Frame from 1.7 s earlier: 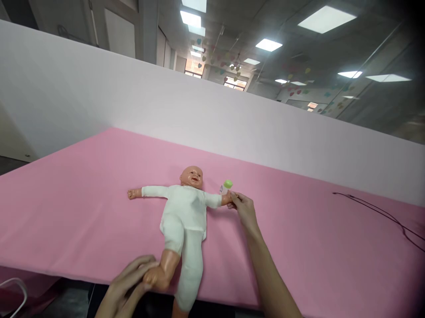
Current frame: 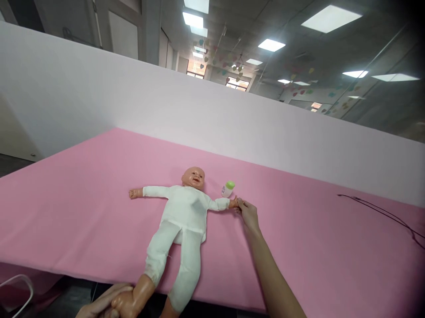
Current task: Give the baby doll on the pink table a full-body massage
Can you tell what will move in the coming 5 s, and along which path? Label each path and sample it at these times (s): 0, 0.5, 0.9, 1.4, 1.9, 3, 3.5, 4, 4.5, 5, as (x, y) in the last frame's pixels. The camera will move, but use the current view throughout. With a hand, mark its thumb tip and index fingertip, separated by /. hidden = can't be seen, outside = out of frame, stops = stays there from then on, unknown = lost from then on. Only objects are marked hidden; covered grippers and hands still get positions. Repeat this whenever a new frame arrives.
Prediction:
right hand: (235, 196)/(234, 202) (216, 195)/(214, 201) (233, 197)/(233, 202) (224, 195)/(222, 200) (229, 193)/(226, 197) (209, 198)/(207, 205) (235, 197)/(236, 205) (224, 245)/(219, 239) outside/(197, 277) outside/(228, 288)

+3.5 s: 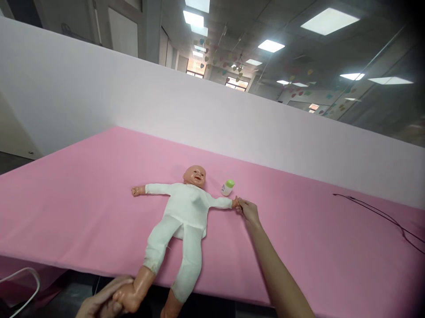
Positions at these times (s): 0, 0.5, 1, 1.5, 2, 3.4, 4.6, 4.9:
right hand: (236, 196)/(237, 203) (225, 241)/(220, 235) (191, 313)/(198, 272) outside/(230, 281) (206, 223)/(202, 215) (210, 306)/(203, 274) (192, 237)/(192, 227) outside/(197, 305)

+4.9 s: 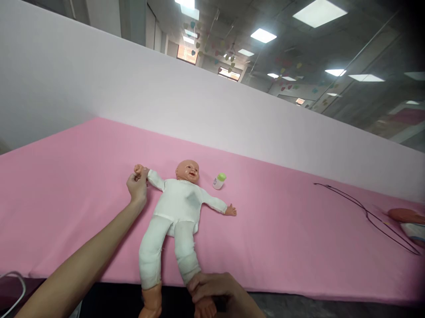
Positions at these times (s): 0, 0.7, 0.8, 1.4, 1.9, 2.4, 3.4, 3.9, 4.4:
left hand: (147, 168)/(143, 179) (161, 174)/(157, 179) (150, 169)/(147, 178) (175, 186)/(169, 186) (158, 172)/(154, 177) (161, 174)/(157, 179) (148, 169)/(146, 179) (175, 187)/(169, 187) (156, 171)/(152, 178)
right hand: outside/(190, 304) (202, 252)/(200, 235) (206, 305)/(199, 277) (195, 232)/(194, 218) (205, 312)/(196, 279) (201, 282)/(195, 256) outside/(188, 316) (185, 234)/(186, 220) outside/(197, 284)

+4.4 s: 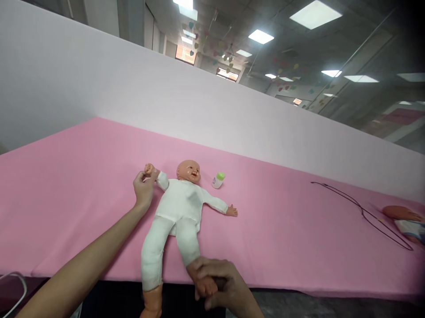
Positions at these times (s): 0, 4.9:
baby doll in white outfit: (180, 203) (190, 206)
left hand: (156, 171)/(153, 178) (175, 183)/(177, 185)
right hand: outside/(198, 281) (195, 190)/(195, 201)

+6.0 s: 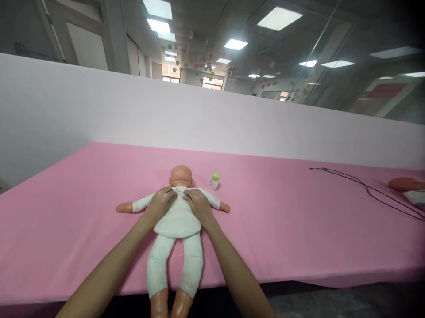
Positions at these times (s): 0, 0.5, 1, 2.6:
left hand: (174, 195)/(176, 200) (177, 201)/(176, 209) (176, 215)/(175, 213) (179, 190)/(176, 194)
right hand: (185, 196)/(181, 196) (182, 201)/(181, 205) unknown

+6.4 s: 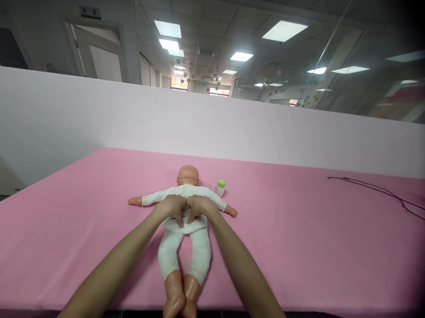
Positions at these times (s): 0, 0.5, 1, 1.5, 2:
left hand: (189, 215)/(187, 211) (182, 200)/(174, 209) (172, 198)/(169, 194) (171, 201)/(172, 206) (188, 179)/(181, 182)

